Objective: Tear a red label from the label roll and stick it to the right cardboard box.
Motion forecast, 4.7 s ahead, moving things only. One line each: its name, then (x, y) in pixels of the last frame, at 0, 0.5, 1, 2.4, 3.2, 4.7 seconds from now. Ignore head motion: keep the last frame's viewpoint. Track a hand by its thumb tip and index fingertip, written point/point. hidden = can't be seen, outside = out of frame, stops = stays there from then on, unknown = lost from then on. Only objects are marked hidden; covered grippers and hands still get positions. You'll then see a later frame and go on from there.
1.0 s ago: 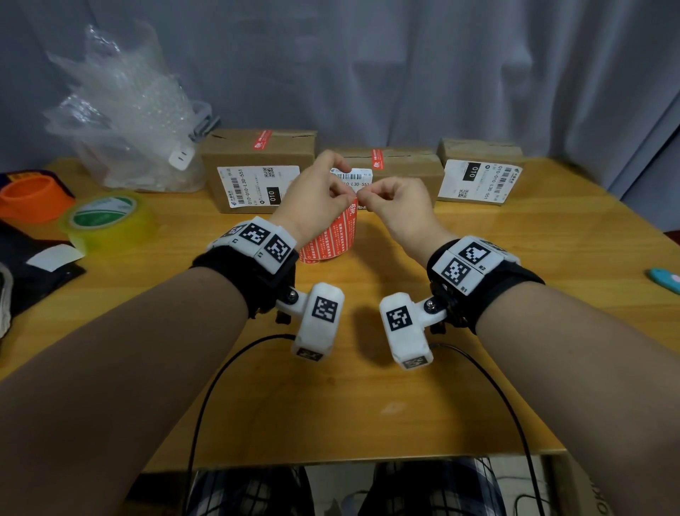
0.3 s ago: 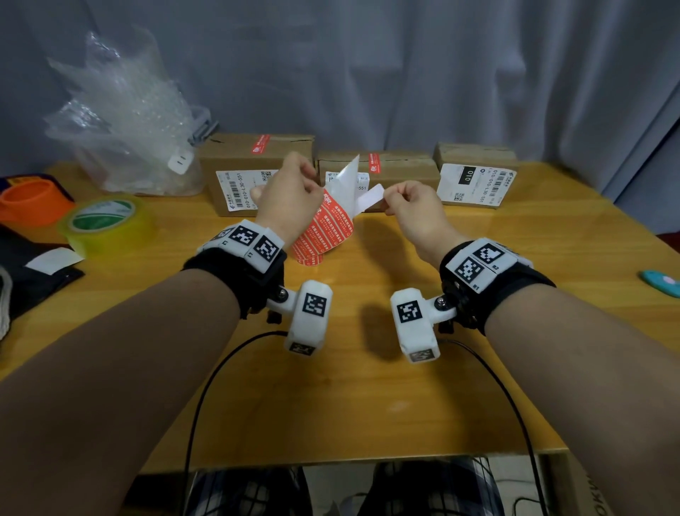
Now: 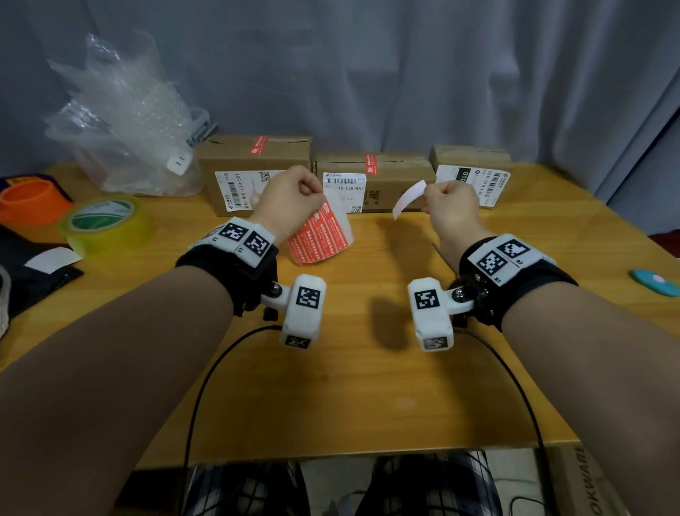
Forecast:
sheet of red labels: (321, 231) (317, 227) (319, 216) hidden hidden hidden
single red label strip: (408, 197) (369, 185) (377, 158) (488, 116) (476, 152) (473, 155)
left hand: (331, 196)/(328, 198) (355, 150)/(359, 183) (377, 155)/(372, 185) (473, 173)/(467, 141) (472, 177)/(467, 153) (471, 178)/(462, 149)
right hand: (432, 188)/(423, 203) (388, 164)/(388, 170) (383, 161)/(388, 167) (491, 113)/(491, 121) (475, 156)/(492, 152) (463, 168)/(479, 161)

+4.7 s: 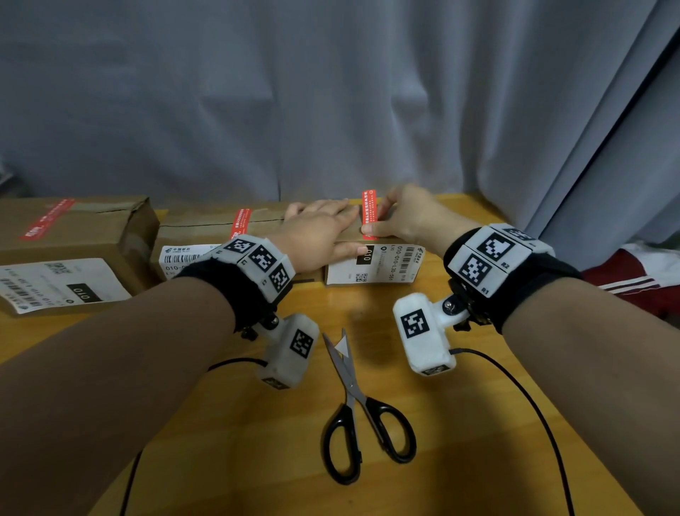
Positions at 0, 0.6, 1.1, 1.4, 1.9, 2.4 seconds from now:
left hand: (368, 244)/(359, 201) (365, 244)/(361, 202) (366, 244)/(361, 201) (367, 245)/(354, 199) (368, 245)/(354, 202) (354, 235)/(348, 191)
right hand: (358, 230)/(375, 223) (357, 213)/(377, 226) (359, 191)/(390, 196) (360, 209)/(353, 197) (384, 246)/(362, 215) (359, 237)/(352, 192)

